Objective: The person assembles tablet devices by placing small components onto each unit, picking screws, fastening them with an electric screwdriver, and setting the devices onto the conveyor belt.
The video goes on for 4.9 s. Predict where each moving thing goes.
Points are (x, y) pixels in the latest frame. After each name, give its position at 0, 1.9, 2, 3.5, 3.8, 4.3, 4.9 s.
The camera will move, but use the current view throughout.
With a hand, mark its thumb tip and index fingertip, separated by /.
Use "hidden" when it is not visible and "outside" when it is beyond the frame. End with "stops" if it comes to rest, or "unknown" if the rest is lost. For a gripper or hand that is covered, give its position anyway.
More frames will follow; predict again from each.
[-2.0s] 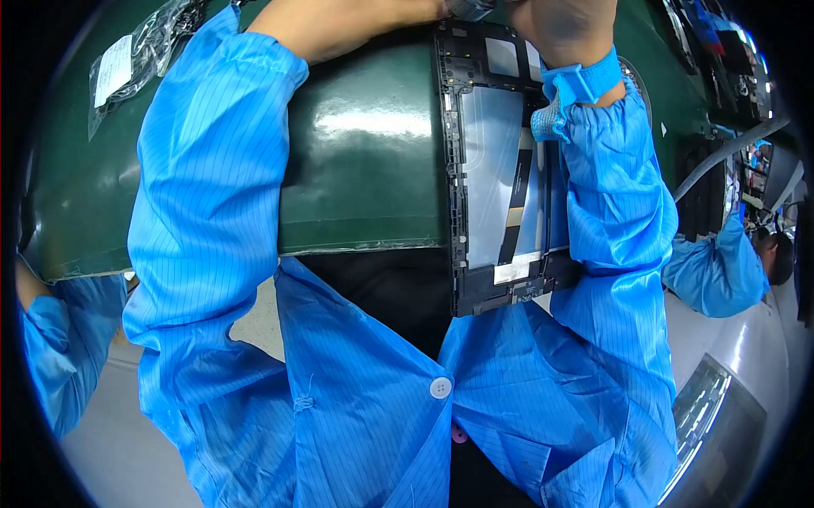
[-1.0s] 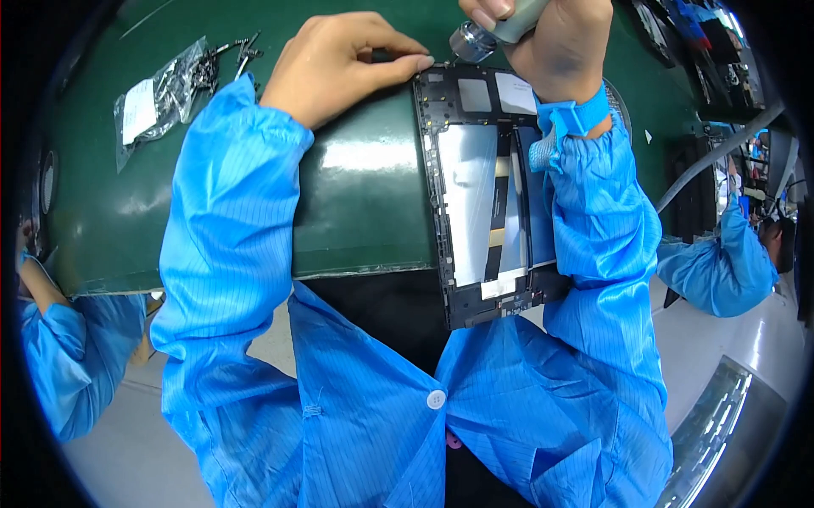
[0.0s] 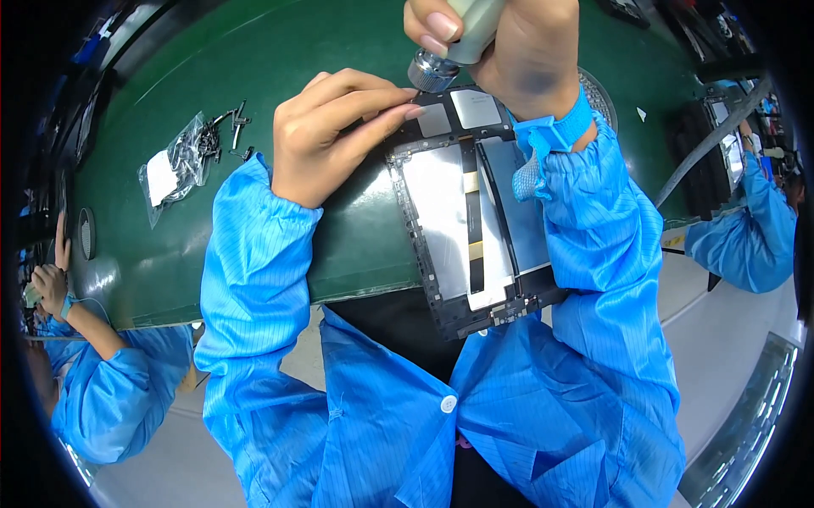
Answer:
pale green electric screwdriver: (468, 28) (615, 78) (615, 78) (416, 39) (422, 54) (426, 62) (422, 70)
left hand: (407, 118)/(407, 94) (279, 78)/(280, 64) (279, 78)/(280, 65) (396, 105)/(394, 94) stops
right hand: outside (604, 31)/(582, 32) (604, 31)/(583, 32) outside/(343, 10) outside/(350, 9) outside/(360, 14) outside/(356, 9)

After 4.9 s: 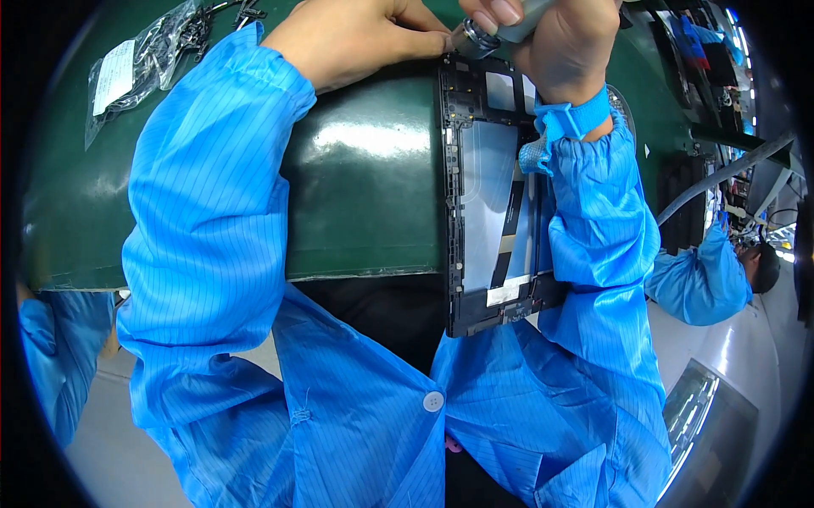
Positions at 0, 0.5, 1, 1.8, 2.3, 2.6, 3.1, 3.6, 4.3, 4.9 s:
pale green electric screwdriver: (515, 18) (496, 18) outside (711, 107) (701, 111) (696, 103) (698, 108) (706, 118) (674, 136) (661, 134)
open black tablet with silver panel: (499, 201) (499, 201) (499, 201) outside outside stops
open black tablet with silver panel: hidden hidden hidden outside outside outside (495, 73) (474, 152) stops
left hand: (448, 48)/(429, 44) (438, 45)/(421, 42) (401, 50)/(394, 42) outside outside outside (405, 98)/(348, 11) (251, 58)/(201, 99) outside outside
right hand: outside outside outside (692, 82)/(686, 59) (687, 88)/(681, 76) (676, 73)/(672, 63) (682, 84)/(672, 69) (688, 92)/(675, 72) (675, 102)/(661, 84) (673, 101)/(657, 83)

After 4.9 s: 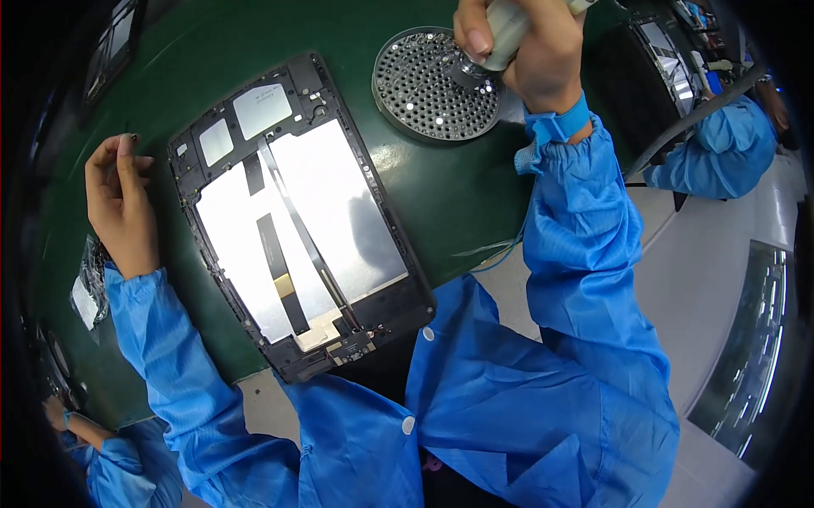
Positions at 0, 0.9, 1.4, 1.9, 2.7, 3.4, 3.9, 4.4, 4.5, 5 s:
pale green electric screwdriver: (509, 28) outside outside (120, 103) (140, 163) (134, 182) (142, 179) (61, 116) hidden (76, 84)
open black tablet with silver panel: (299, 222) (299, 222) (299, 222) (299, 222) (299, 222) (299, 222) (299, 222) (299, 222) (299, 222) (335, 259)
small black bracket: (131, 137) (173, 124) (201, 118) (224, 143) hidden hidden hidden hidden hidden hidden
left hand: (130, 146)/(125, 135) (147, 149)/(152, 138) (181, 135)/(186, 128) (199, 167)/(203, 153) (202, 160)/(208, 140) (197, 165)/(204, 154) (195, 170)/(200, 154) (180, 177)/(182, 168) (153, 211)/(152, 199) (380, 352)/(332, 332)

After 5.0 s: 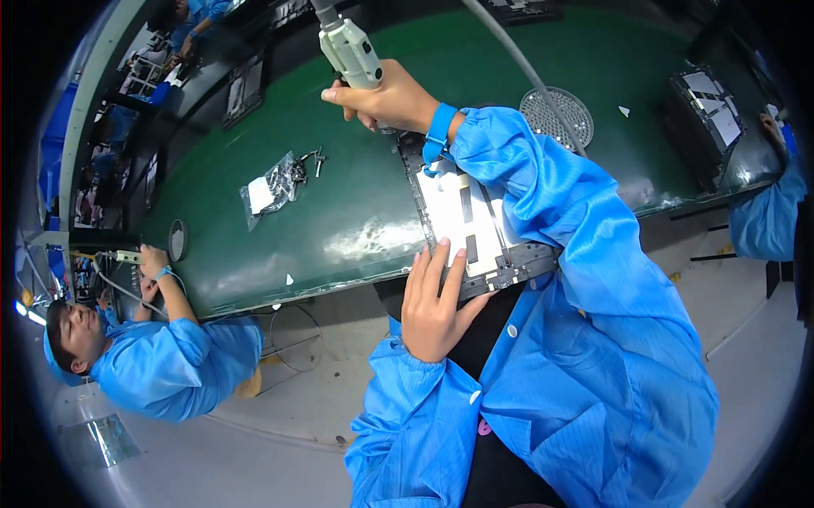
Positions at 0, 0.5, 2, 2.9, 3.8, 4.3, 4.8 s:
pale green electric screwdriver: (352, 57) (581, 4) (571, 26) (597, 27) (587, 73) stops
open black tablet with silver panel: (471, 218) (379, 62) (328, 47) stops
open black tablet with silver panel: (521, 9) (521, 9) (442, 97) (458, 175) stops
small black bracket: hidden hidden hidden (319, 159) (335, 102) (348, 110) (368, 107)
left hand: (483, 293)/(458, 252) (371, 111)/(349, 87) (400, 129)/(368, 99) (319, 164)/(311, 166) (343, 117)/(336, 105) (341, 120)/(339, 107) (350, 115)/(348, 103)
right hand: (326, 98)/(335, 99) (551, 10)/(541, 7) (551, 33)/(548, 35) (561, 37)/(553, 32) (551, 75)/(534, 75) (554, 75)/(536, 76) (548, 75)/(529, 72)

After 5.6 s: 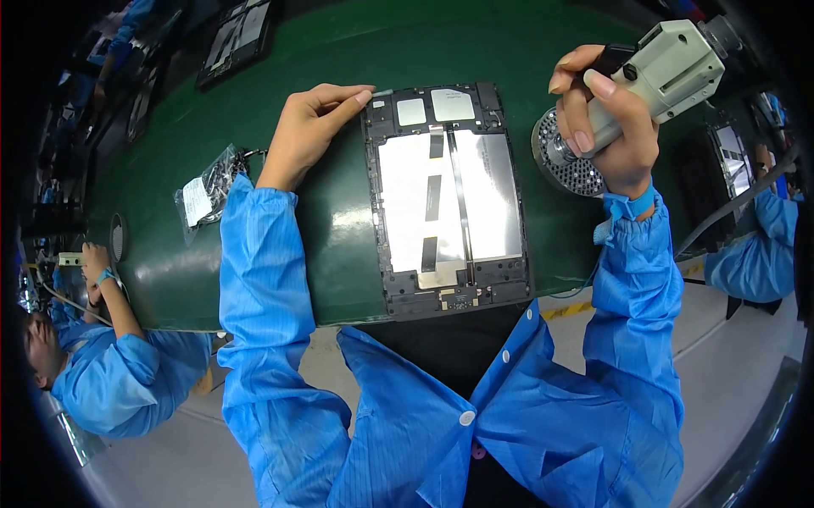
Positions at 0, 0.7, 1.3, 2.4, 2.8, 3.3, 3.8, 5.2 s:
pale green electric screwdriver: (651, 83) (406, 72) hidden (382, 129) (383, 123) (394, 46) (635, 31) (634, 80)
open black tablet with silver panel: (448, 201) (448, 201) (448, 201) (448, 201) (448, 201) (448, 201) (378, 82) outside
left hand: (363, 96)/(367, 87) (390, 144)/(396, 140) (390, 143)/(400, 138) (383, 141)/(392, 141) (387, 140)/(396, 140) (483, 365)/(459, 299) (376, 156)/(352, 115) (228, 158)/(221, 154)
right hand: (598, 74)/(555, 62) (335, 31)/(336, 51) unknown

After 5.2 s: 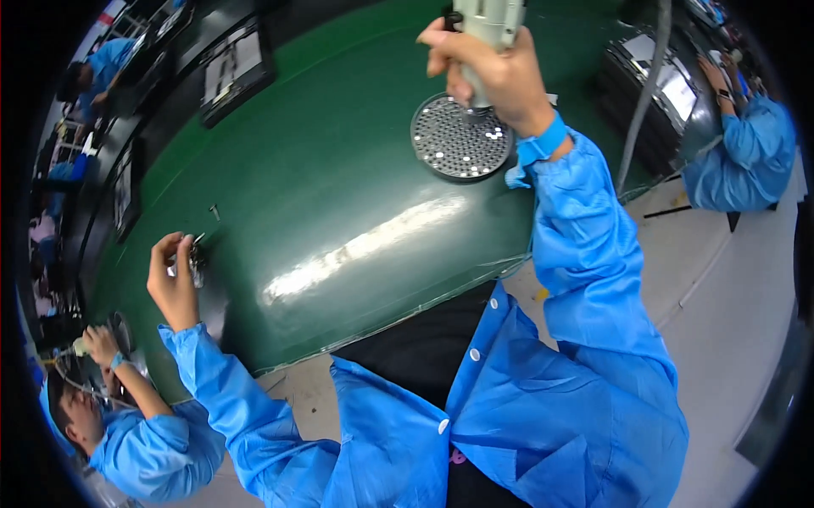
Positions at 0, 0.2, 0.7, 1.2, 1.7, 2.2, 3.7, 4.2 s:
pale green electric screwdriver: (487, 32) (497, 41) (535, 50) (534, 61) (532, 74) (523, 70) (665, 74) (572, 16)
open black tablet with silver panel: (655, 79) (655, 79) (655, 79) (655, 79) (655, 79) (655, 79) (680, 57) (299, 179)
small black bracket: (198, 239) (221, 179) (261, 164) (279, 169) (287, 170) (281, 173) hidden hidden
left hand: (186, 240)/(180, 238) (213, 193)/(210, 190) (254, 176)/(250, 168) (267, 179)/(265, 173) (269, 177)/(272, 157) (262, 180)/(265, 158) (615, 7)/(591, 17) (263, 226)/(248, 196)
right hand: (432, 36)/(427, 44) (438, 52)/(432, 58) (481, 42)/(476, 53) (489, 35)/(484, 46) (497, 35)/(492, 45) (487, 38)/(481, 47) (635, 87)/(630, 72) (500, 37)/(487, 29)

